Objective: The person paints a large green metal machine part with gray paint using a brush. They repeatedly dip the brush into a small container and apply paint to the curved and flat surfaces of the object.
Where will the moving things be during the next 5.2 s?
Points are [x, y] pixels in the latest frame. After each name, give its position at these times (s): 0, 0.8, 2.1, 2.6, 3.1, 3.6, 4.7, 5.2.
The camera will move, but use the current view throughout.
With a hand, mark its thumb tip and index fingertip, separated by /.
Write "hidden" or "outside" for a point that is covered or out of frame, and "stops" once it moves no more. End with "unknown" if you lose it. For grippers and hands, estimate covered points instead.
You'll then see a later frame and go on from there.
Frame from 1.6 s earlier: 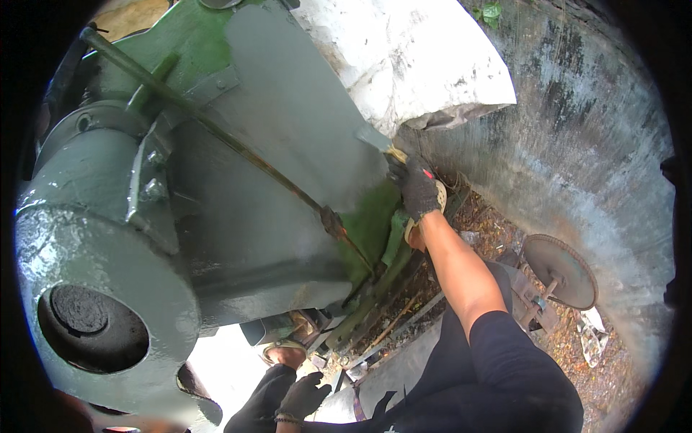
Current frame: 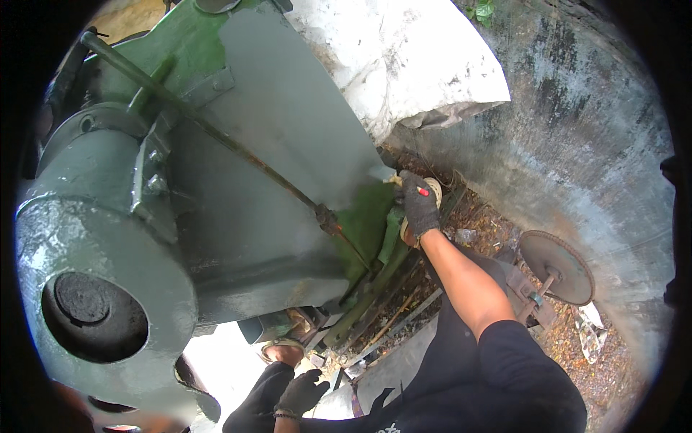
paintbrush with red-tipped handle: [398, 181] [302, 52] [271, 33] [277, 54] [287, 70] outside [209, 36] [224, 27]
left hand: [326, 385]/[319, 376] [303, 389]/[292, 375] [315, 376]/[300, 363] [316, 377]/[302, 364] [311, 381]/[299, 369] [307, 377]/[297, 367] stops
right hand: [402, 178]/[396, 176] [324, 72]/[319, 53] [275, 39]/[273, 30] [286, 50]/[282, 49] [294, 64]/[290, 67] outside [212, 37]/[221, 28] [234, 16]/[232, 20]

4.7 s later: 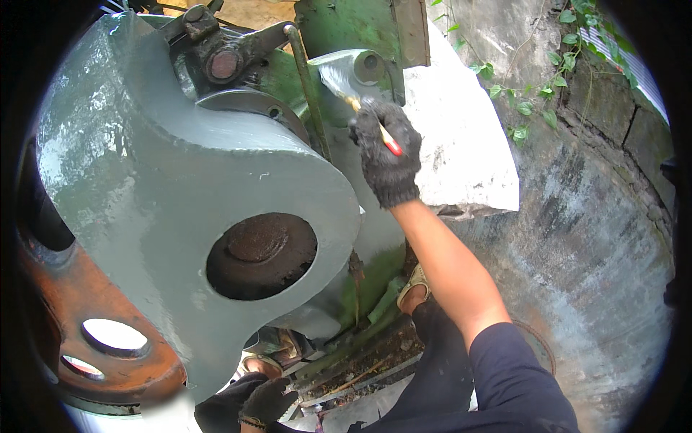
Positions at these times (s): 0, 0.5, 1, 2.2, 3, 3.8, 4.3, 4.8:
paintbrush with red-tipped handle: [358, 107] [368, 106] [399, 134] [414, 105] [408, 112] [407, 133] [422, 129] [420, 182]
right hand: [363, 111]/[366, 105] [381, 105]/[373, 102] [409, 140]/[404, 133] [420, 111]/[412, 101] [407, 123]/[402, 114] [407, 144]/[402, 134] [430, 133]/[422, 125] [425, 178]/[419, 181]

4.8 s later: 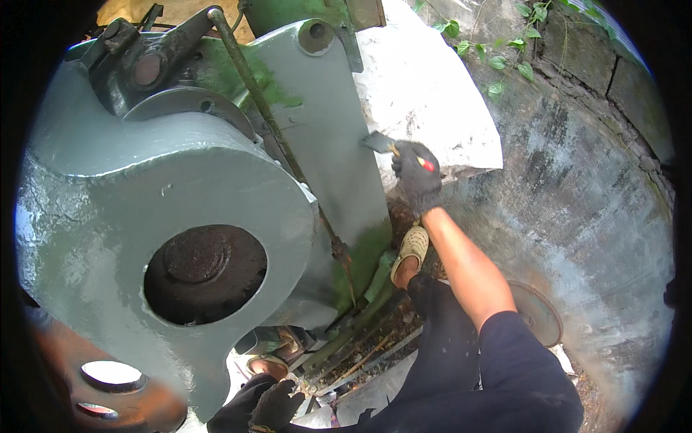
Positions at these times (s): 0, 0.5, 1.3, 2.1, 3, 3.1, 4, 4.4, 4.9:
paintbrush with red-tipped handle: [396, 150] [381, 114] [377, 82] [358, 68] [360, 73] [362, 82] [372, 96] [373, 90] [358, 67]
right hand: [400, 146]/[394, 149] [392, 118]/[384, 111] [391, 81]/[379, 77] [356, 103]/[348, 85] [355, 105]/[356, 94] [359, 114]/[359, 104] [369, 119]/[366, 108] [367, 119]/[363, 106] [349, 100]/[347, 87]

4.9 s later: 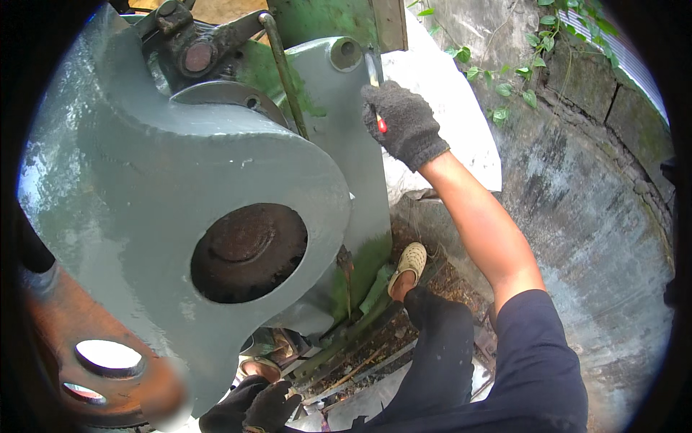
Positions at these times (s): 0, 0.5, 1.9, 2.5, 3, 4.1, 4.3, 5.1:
paintbrush with red-tipped handle: [375, 87] [373, 79] [374, 86] [377, 119] [355, 137] [366, 104] [341, 95] [352, 133]
left hand: [295, 399]/[285, 377] [293, 399]/[284, 383] [293, 401]/[284, 388] [295, 398]/[284, 386] [285, 398]/[281, 391] [292, 399]/[286, 396] [293, 398]/[285, 386] [293, 398]/[286, 395]
right hand: [365, 116]/[363, 104] [363, 102]/[361, 90] [365, 109]/[366, 96] [373, 123]/[370, 108] [365, 135]/[363, 131] [383, 89]/[368, 96] [357, 79]/[344, 92] [355, 139]/[351, 128]

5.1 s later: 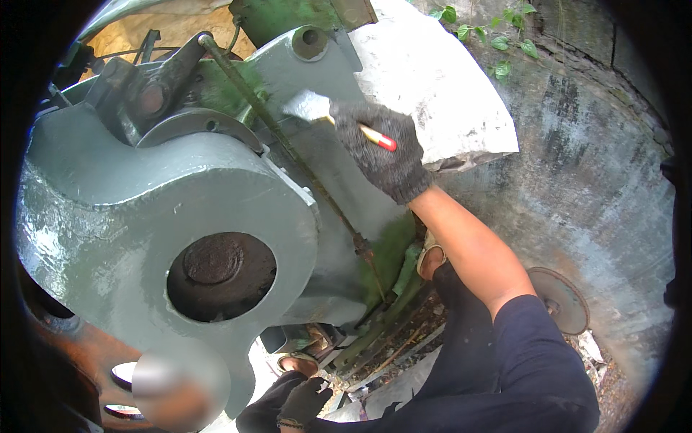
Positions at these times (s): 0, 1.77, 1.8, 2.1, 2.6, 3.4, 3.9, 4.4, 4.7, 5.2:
paintbrush with red-tipped handle: [337, 120] [428, 237] [431, 249] [417, 324] [368, 341] [336, 345] [322, 346] [327, 343] [369, 358] [377, 348]
small dark paint container: [282, 338] [282, 338] [282, 338] [282, 338] [282, 338] hidden hidden [317, 346] [358, 367] [363, 356]
left hand: [329, 389]/[322, 386] [332, 394]/[323, 381] [335, 394]/[326, 380] [338, 398]/[330, 385] [338, 410]/[329, 395] [329, 405]/[319, 394] [297, 348]/[287, 352] [316, 371]/[315, 361] [337, 389]/[335, 388] [343, 381]/[339, 380]
right hand: [340, 126]/[336, 115] [446, 225]/[436, 215] [449, 244]/[441, 234] [421, 319]/[415, 316] [373, 343]/[370, 340] [281, 336]/[278, 324] [314, 348]/[310, 336] [331, 343]/[330, 335] [363, 355]/[369, 352] [378, 347]/[379, 339]

